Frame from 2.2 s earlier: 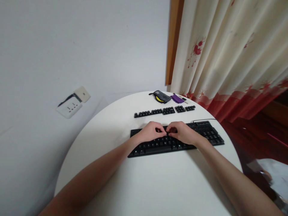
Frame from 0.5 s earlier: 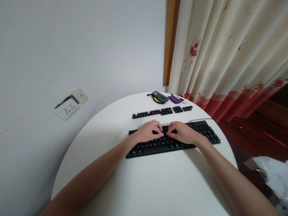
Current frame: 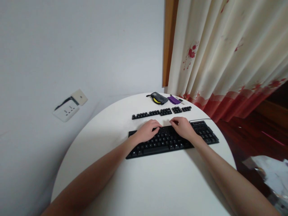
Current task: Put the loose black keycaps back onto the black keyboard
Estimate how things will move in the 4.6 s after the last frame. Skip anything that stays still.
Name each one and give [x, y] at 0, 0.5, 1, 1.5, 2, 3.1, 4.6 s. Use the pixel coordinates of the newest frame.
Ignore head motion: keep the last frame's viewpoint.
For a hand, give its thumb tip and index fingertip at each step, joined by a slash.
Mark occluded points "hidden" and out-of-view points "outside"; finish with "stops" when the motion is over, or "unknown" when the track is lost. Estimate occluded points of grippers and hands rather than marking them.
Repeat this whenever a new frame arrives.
black keycap: hidden hidden hidden hidden [162, 117] [162, 121] [170, 135]
black keycap: hidden hidden hidden [164, 115] [165, 116] [166, 121] [173, 133]
left hand: [159, 128]/[163, 128] [158, 118]/[162, 117] [164, 115]/[165, 115] [164, 117]/[165, 114] [165, 119]/[165, 114] [166, 124]/[168, 121] [171, 135]/[172, 136]
right hand: [171, 122]/[170, 124] [173, 121]/[172, 123] [173, 121]/[172, 124] [172, 119]/[171, 123] [172, 119]/[171, 121] [173, 121]/[170, 121] [174, 132]/[173, 134]

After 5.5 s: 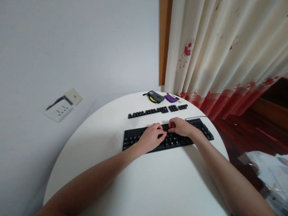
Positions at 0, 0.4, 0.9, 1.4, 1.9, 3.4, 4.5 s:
black keycap: hidden hidden hidden [165, 111] [164, 110] [166, 119] [173, 132]
black keycap: hidden hidden hidden [167, 111] [167, 111] [169, 118] [176, 128]
left hand: [165, 135]/[167, 135] [166, 135]/[171, 131] [169, 138]/[171, 133] [163, 123]/[166, 120] [164, 112]/[165, 111] [166, 119]/[167, 119] [174, 132]/[175, 133]
right hand: [169, 131]/[170, 129] [172, 118]/[172, 121] [172, 118]/[172, 121] [173, 116]/[173, 121] [173, 116]/[173, 120] [172, 118]/[170, 118] [180, 128]/[175, 129]

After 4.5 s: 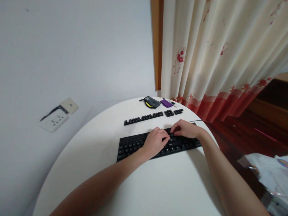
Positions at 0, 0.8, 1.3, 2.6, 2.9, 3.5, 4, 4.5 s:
right hand: [175, 134]/[170, 134] [176, 136]/[172, 136] [175, 135]/[171, 135] [170, 133]/[171, 132] [177, 116]/[173, 117] [164, 120]/[166, 114] stops

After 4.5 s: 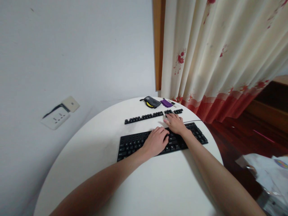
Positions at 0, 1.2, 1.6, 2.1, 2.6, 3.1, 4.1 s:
black keycap: hidden [163, 122] [164, 123] [176, 129] [178, 132] stops
black keycap: hidden [166, 121] [167, 122] [176, 116] [176, 117] [180, 132] [180, 132]
left hand: [168, 137]/[169, 135] [165, 123]/[165, 122] [166, 124]/[167, 123] [178, 131]/[178, 129] [179, 134]/[179, 133] [179, 134]/[179, 134] [177, 132]/[179, 133]
right hand: [164, 120]/[166, 115] [168, 121]/[166, 121] [169, 123]/[167, 122] [176, 116]/[176, 115] [176, 119]/[175, 115] [183, 133]/[179, 132] [183, 133]/[179, 132]

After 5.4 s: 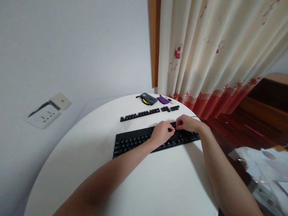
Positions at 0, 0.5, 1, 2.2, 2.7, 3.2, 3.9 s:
black keycap: hidden hidden [169, 110] [169, 112] [170, 114] [173, 119] [181, 129]
black keycap: hidden hidden [172, 110] [174, 110] [174, 112] [177, 110] [180, 108]
left hand: [174, 130]/[175, 132] [175, 131]/[175, 135] [173, 130]/[176, 130] [169, 114]/[172, 112] [169, 115]/[171, 117] [173, 120]/[175, 119] [181, 129]/[183, 129]
right hand: [178, 129]/[178, 129] [178, 130]/[178, 126] [177, 115]/[177, 117] [174, 113]/[174, 106] [175, 113]/[173, 107] [177, 110]/[175, 110] [179, 106]/[178, 106]

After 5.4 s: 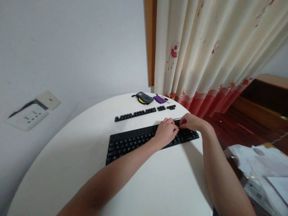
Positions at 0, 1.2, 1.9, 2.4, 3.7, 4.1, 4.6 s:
black keycap: hidden hidden hidden [171, 109] [171, 109] [170, 109] [163, 118]
left hand: [179, 130]/[178, 132] [177, 129]/[177, 131] [176, 129]/[178, 128] [176, 130]/[178, 128] [176, 128]/[177, 127] [174, 125]/[175, 128] [162, 120]/[161, 118]
right hand: [181, 128]/[181, 128] [181, 126]/[181, 126] [182, 128]/[180, 127] [182, 128]/[180, 127] [175, 111]/[173, 106] [171, 112]/[170, 108] [167, 119]/[161, 119]

